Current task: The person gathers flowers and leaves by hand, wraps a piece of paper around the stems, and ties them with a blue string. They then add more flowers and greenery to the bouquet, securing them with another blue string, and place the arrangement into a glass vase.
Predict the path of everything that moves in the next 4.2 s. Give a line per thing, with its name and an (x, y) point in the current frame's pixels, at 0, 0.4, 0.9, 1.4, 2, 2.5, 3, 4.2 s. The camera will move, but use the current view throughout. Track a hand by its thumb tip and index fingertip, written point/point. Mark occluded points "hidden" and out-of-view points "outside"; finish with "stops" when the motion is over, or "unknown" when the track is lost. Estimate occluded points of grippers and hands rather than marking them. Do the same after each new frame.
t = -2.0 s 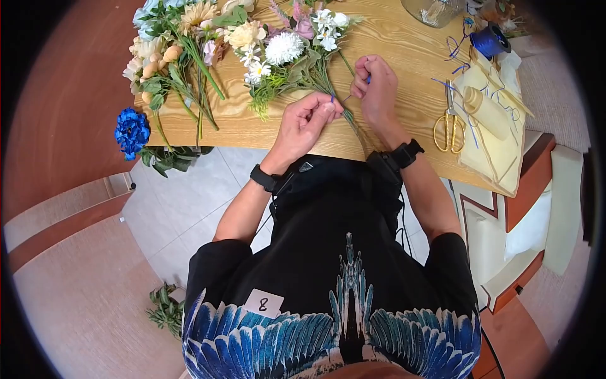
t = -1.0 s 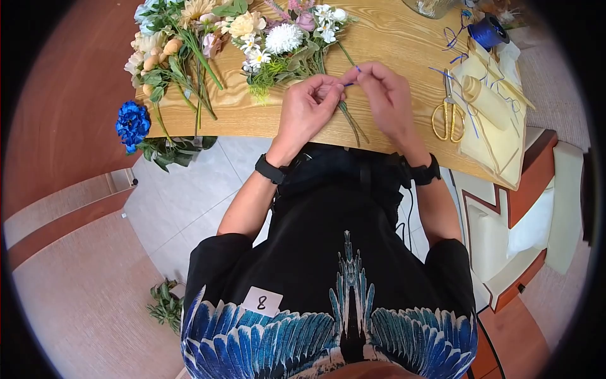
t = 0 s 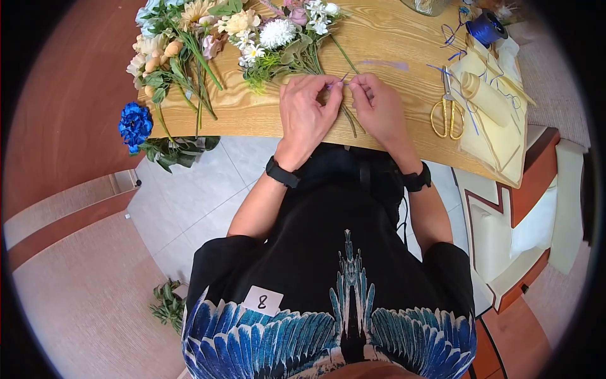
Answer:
short blue ribbon: (345, 78) (336, 77) (333, 77) (333, 85) (335, 83) (332, 81) (328, 79) (329, 84)
left hand: (337, 85)/(334, 81) (329, 82)/(327, 81) (330, 81)/(326, 76) (330, 91)/(329, 82) (328, 88)/(326, 85) (327, 87)/(325, 86) (323, 87)/(320, 85) (324, 93)/(321, 90)
right hand: (353, 88)/(353, 86) (352, 89)/(353, 83) (338, 90)/(338, 83) (338, 89)/(338, 90) (337, 91)/(340, 86) (337, 87)/(339, 83) (334, 86)/(336, 85) (333, 86)/(333, 86)

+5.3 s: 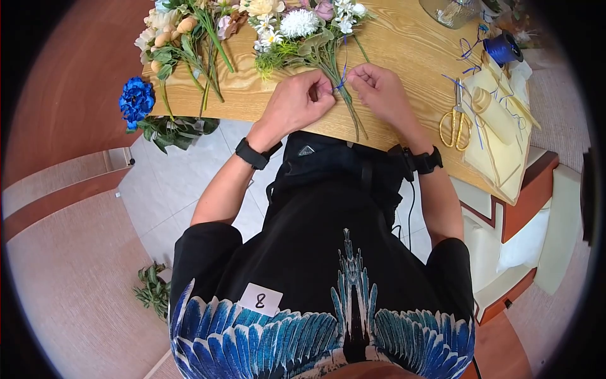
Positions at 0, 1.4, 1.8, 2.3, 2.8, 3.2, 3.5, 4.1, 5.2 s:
mixed flower bouquet: (307, 37) (307, 37) (307, 37) (305, 37) (304, 29) (298, 13) outside outside outside
short blue ribbon: (341, 82) (335, 87) (334, 87) (337, 85) (340, 88) (344, 96) (351, 72) (362, 68) (362, 83)
left hand: (328, 98)/(322, 95) (314, 97)/(314, 96) (314, 103)/(311, 99) (328, 91)/(322, 91) (333, 86)/(337, 84) (339, 88)/(344, 75) (343, 62)/(347, 59) (355, 66)/(358, 61) (357, 70)/(363, 62)
right hand: (350, 79)/(350, 79) (351, 80)/(351, 80) (358, 82)/(356, 78) (351, 86)/(347, 76) (349, 99)/(348, 93) (351, 108)/(352, 98) (354, 90)/(359, 74) (353, 82)/(355, 77) (399, 92)/(404, 80)

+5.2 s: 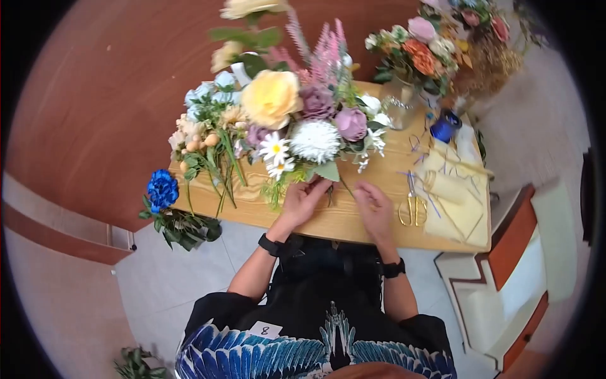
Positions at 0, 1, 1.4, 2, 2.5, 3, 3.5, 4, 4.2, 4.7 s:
mixed flower bouquet: (312, 123) (303, 131) (279, 130) (271, 138) (264, 137) (282, 150) (287, 153) stops
short blue ribbon: (330, 190) (323, 195) (318, 195) (314, 199) (309, 195) (311, 203) hidden hidden hidden (314, 195)
cream wrapping paper strip: (447, 187) (447, 187) (447, 187) (446, 188) (446, 203) (345, 217) (320, 216) (338, 209) (337, 207) (367, 192)
left hand: (326, 182)/(330, 176) (320, 187)/(328, 180) (315, 187)/(319, 182) (307, 189)/(311, 182) (300, 186)/(306, 178) (302, 190)/(310, 182) (299, 199)/(310, 196) (301, 191)/(313, 192) (301, 190)/(312, 192) (304, 192)/(316, 187)
right hand: (357, 193)/(360, 184) (386, 201)/(383, 206) (424, 217)/(422, 218) (461, 191)/(467, 195) (473, 191)/(468, 183) (352, 187)/(345, 184) (313, 186)/(314, 189) (323, 183)/(322, 183) (323, 179)/(324, 179) (375, 173)/(369, 169)

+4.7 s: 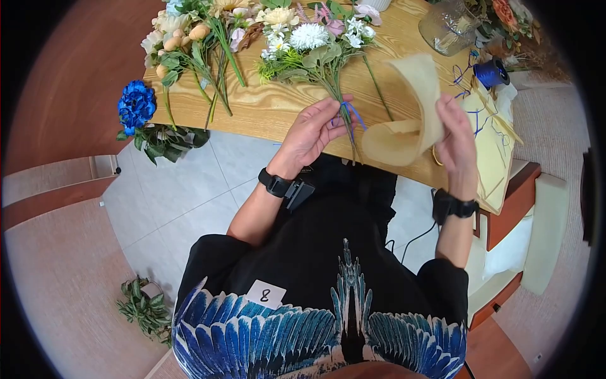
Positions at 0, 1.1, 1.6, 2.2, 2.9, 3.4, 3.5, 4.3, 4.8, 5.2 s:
mixed flower bouquet: (315, 49) (290, 52) (288, 68) (286, 55) (293, 43) (313, 53) (317, 51) (309, 55) (311, 62) (307, 65)
short blue ribbon: (347, 108) hidden hidden hidden (355, 78) hidden hidden hidden (356, 94) (353, 96)
cream wrapping paper strip: (412, 118) (400, 127) (392, 123) (385, 126) (394, 128) (389, 121) (390, 120) (384, 122) (396, 129) (390, 138)
left hand: (335, 102)/(350, 98) (386, 89)/(383, 74) (372, 88)/(374, 80) (373, 92)/(376, 79) (379, 86)/(381, 75) (377, 87)/(390, 90) (377, 85)/(389, 89) (362, 85)/(375, 81) (377, 95)/(383, 100) (372, 100)/(379, 102)
right hand: (438, 104)/(428, 95) (441, 133)/(436, 119) (427, 136)/(423, 123) (433, 147)/(433, 131) (420, 129)/(427, 100) (427, 128)/(433, 101) (433, 129)/(440, 102) (430, 134)/(441, 117) (424, 125)/(434, 97) (409, 134)/(407, 114)

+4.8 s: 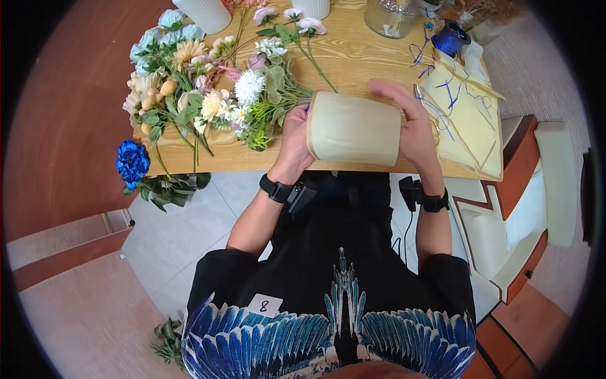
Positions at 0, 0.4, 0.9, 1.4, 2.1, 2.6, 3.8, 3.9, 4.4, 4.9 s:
mixed flower bouquet: (258, 93) (259, 96) (259, 102) (256, 105) (245, 87) (230, 91) (258, 114) (262, 117) (269, 121) (268, 120)
short blue ribbon: (307, 108) (308, 110) (306, 113) (305, 116) (294, 98) (285, 106) (305, 130) (308, 131) (316, 135) (315, 131)
cream wrapping paper strip: (355, 129) (352, 138) (354, 135) (353, 137) (355, 119) (353, 90) (369, 87) (370, 85) (375, 105) (374, 102)
left hand: (326, 102)/(334, 105) (325, 108)/(334, 108) (317, 106)/(332, 106) (330, 114)/(338, 114) (318, 91)/(329, 93) (306, 97)/(313, 91) (323, 122)/(335, 119) (326, 125)/(336, 121) (334, 128)/(342, 127) (335, 125)/(339, 120)
right hand: (377, 116)/(377, 85) (368, 129)/(359, 111) (367, 130)/(363, 112) (369, 133)/(366, 113) (362, 150)/(359, 140) (375, 93)/(370, 82) (383, 77)/(380, 68) (384, 77)/(383, 64) (387, 111)/(380, 104) (381, 115)/(377, 105)

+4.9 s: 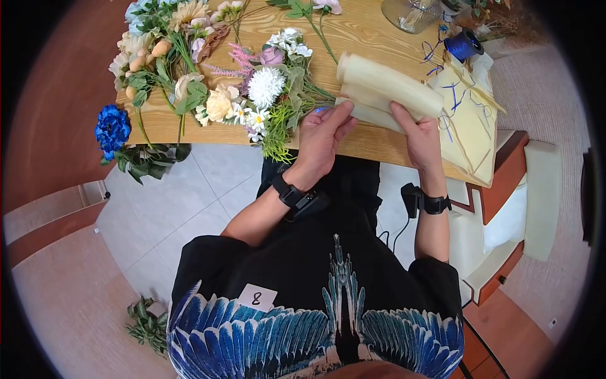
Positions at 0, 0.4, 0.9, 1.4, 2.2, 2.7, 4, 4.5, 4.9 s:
mixed flower bouquet: (271, 92) (272, 95) (272, 89) (271, 91) (269, 94) (270, 90) (257, 74) (254, 83) (261, 86)
short blue ribbon: (320, 110) (320, 110) (320, 111) (320, 111) (318, 111) (318, 110) (310, 91) (305, 98) hidden
cream wrapping paper strip: (388, 90) (388, 92) (383, 117) (367, 136) (367, 141) (361, 140) (356, 94) (346, 93) (352, 94)
left hand: (344, 107)/(348, 102) (345, 106)/(349, 102) (343, 106)/(346, 103) (342, 111)/(349, 110) (348, 111)/(353, 102) (349, 114)/(350, 103) (345, 93)/(341, 90) (333, 90)/(344, 87) (336, 97)/(346, 100)
right hand: (394, 105)/(391, 94) (400, 109)/(396, 97) (394, 121)/(388, 106) (383, 126)/(377, 119) (378, 137)/(375, 130) (379, 121)/(377, 106) (370, 98)/(369, 93) (367, 106)/(372, 104) (368, 116)/(372, 106)

